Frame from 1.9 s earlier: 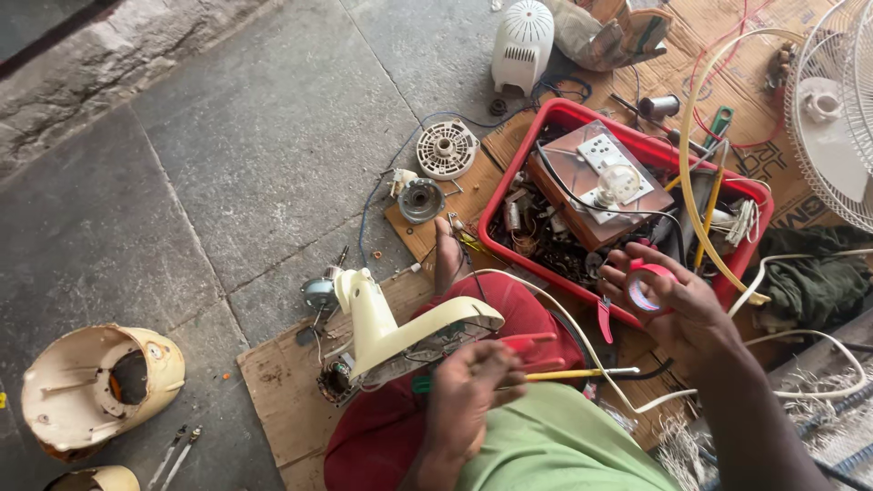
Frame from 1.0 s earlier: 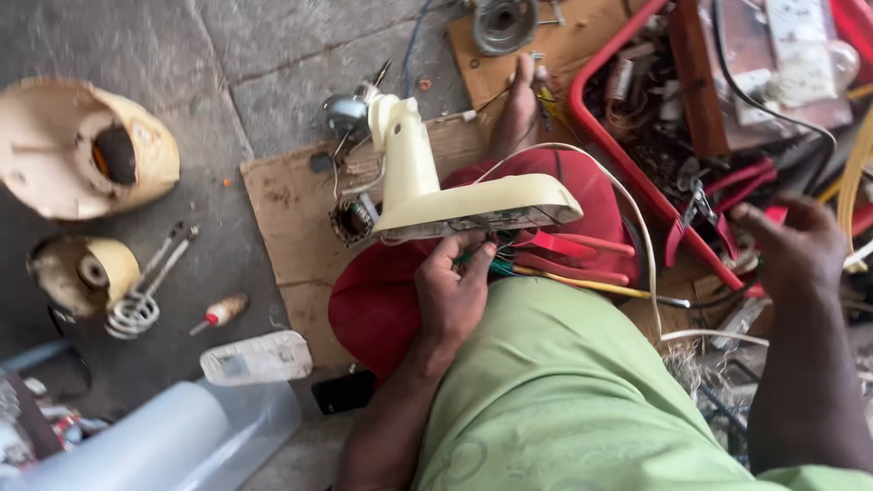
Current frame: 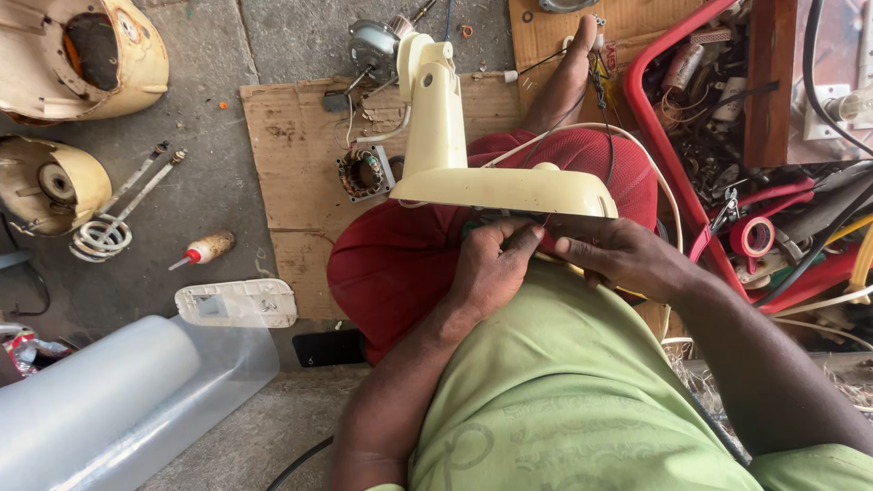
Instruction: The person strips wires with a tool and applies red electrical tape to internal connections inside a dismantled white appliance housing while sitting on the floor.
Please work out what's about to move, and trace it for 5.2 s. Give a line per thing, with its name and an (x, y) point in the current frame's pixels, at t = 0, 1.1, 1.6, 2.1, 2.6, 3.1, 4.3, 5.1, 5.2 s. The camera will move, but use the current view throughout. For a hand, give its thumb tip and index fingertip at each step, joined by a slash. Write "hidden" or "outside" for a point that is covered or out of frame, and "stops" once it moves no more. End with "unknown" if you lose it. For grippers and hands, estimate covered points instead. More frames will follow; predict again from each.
short strip of red tape: (547, 241) (569, 232) (531, 227) (534, 230) (537, 236) (549, 231) hidden (537, 232) (522, 229)
left hand: (537, 229)/(541, 230) (539, 236)/(549, 225) (526, 230)/(533, 237) (525, 224)/(528, 236) (536, 224)/(533, 229) (536, 235)/(540, 234) (522, 227)/(533, 214) (526, 240)/(534, 250) (524, 239)/(529, 255)
right hand: (560, 246)/(542, 233) (588, 228)/(570, 239) (571, 231)/(549, 232) (572, 252)/(557, 238) (549, 256)/(541, 248) (556, 253)/(544, 245) (577, 243)/(566, 259) (559, 221)/(539, 233) (570, 225)/(542, 233)

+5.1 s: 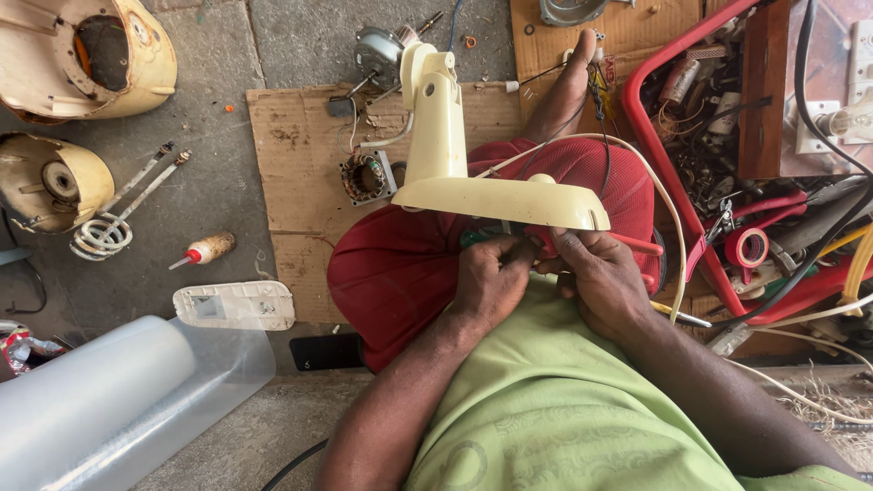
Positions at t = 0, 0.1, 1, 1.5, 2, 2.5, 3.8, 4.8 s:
left hand: (530, 245)/(538, 255) (528, 244)/(532, 260) (534, 228)/(531, 235) (543, 228)/(533, 223) (529, 242)/(530, 243) (543, 238)/(543, 241) (538, 230)/(539, 234) (530, 258)/(538, 249)
right hand: (563, 228)/(543, 239) (574, 231)/(546, 239) (566, 256)/(556, 254) (558, 258)/(543, 257) (555, 266)/(538, 260) (558, 264)/(543, 254) (592, 262)/(582, 266) (562, 284)/(547, 258)

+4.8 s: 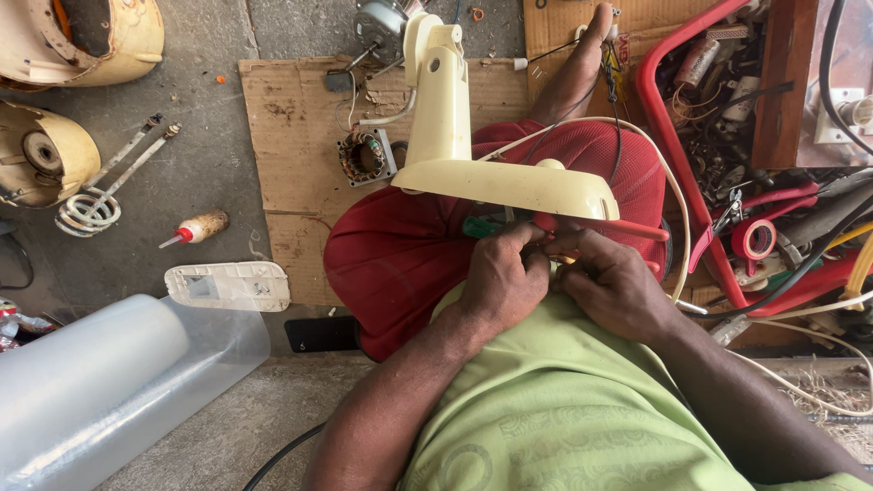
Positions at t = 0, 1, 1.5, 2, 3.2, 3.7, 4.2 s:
short strip of red tape: (544, 224) (566, 224) hidden hidden hidden hidden hidden
left hand: (535, 250)/(543, 241) (564, 213)/(566, 224) (550, 221)/(547, 229) (543, 214)/(544, 222) (540, 235)/(543, 230) (541, 235)/(538, 244) (558, 223)/(549, 209)
right hand: (566, 277)/(552, 250) (600, 237)/(575, 230) (597, 229)/(575, 232) (596, 239)/(598, 252) (603, 225)/(590, 226) (578, 272)/(553, 254) (590, 270)/(573, 245)

